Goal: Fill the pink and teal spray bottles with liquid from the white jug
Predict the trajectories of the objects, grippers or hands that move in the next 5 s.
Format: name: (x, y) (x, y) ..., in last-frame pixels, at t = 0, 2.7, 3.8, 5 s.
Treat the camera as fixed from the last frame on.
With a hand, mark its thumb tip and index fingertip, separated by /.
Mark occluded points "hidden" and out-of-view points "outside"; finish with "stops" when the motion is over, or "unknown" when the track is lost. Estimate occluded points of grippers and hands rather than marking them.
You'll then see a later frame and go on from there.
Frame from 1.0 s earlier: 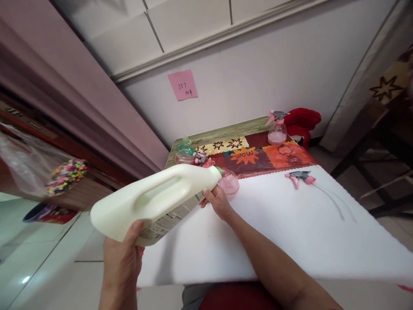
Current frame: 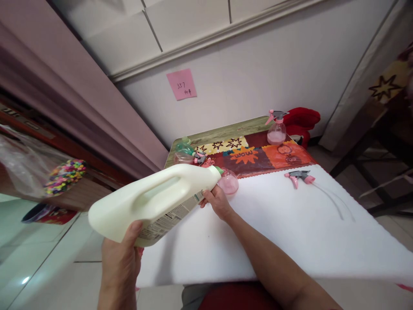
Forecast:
white jug with green spout: (155, 202) (154, 196) stops
translucent pink bottle: (230, 183) (230, 183) (230, 183) (221, 186)
pink and grey spray head with tube: (300, 177) (300, 177) (299, 176) (259, 107)
left hand: (143, 215)/(131, 204) (148, 214)/(143, 212) (230, 200)/(213, 182) (230, 201)/(211, 175)
right hand: (202, 191)/(203, 190) (148, 201)/(149, 172) (302, 181)/(309, 183) (232, 114)/(238, 113)

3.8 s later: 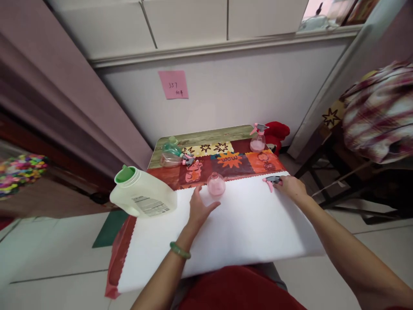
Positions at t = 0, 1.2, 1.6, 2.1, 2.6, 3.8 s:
translucent pink bottle: (216, 184) (214, 190) (215, 195) (212, 203) (210, 205) (203, 209)
pink and grey spray head with tube: (273, 181) (253, 131) (231, 152) (234, 149) (236, 154) (232, 160)
left hand: (218, 202)/(202, 186) (224, 203)/(206, 180) (209, 203)/(215, 181) (188, 191)/(225, 199) (187, 191)/(224, 201) (179, 197)/(213, 199)
right hand: (275, 185)/(280, 187) (237, 137)/(239, 134) (221, 158)/(217, 156) (227, 153)/(218, 154) (226, 159)/(217, 159) (220, 164)/(207, 170)

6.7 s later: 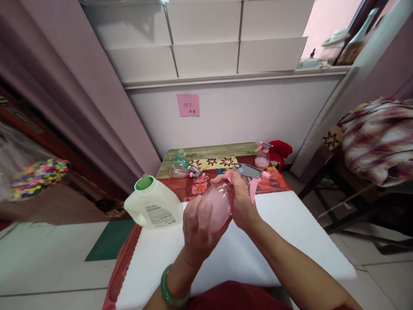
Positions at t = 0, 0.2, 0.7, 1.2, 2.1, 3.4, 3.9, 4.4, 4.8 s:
translucent pink bottle: (216, 208) (217, 207) (224, 202) (222, 198) (220, 213) (219, 212) (222, 208) (266, 175) (270, 169)
pink and grey spray head with tube: (250, 174) (255, 174) (261, 168) (244, 161) (228, 175) (222, 184) (224, 184) (272, 156) (274, 155)
left hand: (224, 217)/(203, 205) (227, 223)/(200, 208) (202, 193)/(228, 195) (227, 216)/(215, 190) (212, 209)/(230, 210) (208, 199)/(226, 204) (213, 202)/(226, 206) (214, 214)/(209, 205) (213, 213)/(207, 205)
right hand: (233, 171)/(222, 180) (239, 168)/(229, 177) (247, 166)/(235, 174) (232, 162)/(227, 174) (220, 182)/(208, 182) (210, 190)/(209, 188) (217, 218)/(225, 200) (261, 175)/(271, 167) (266, 171)/(274, 163)

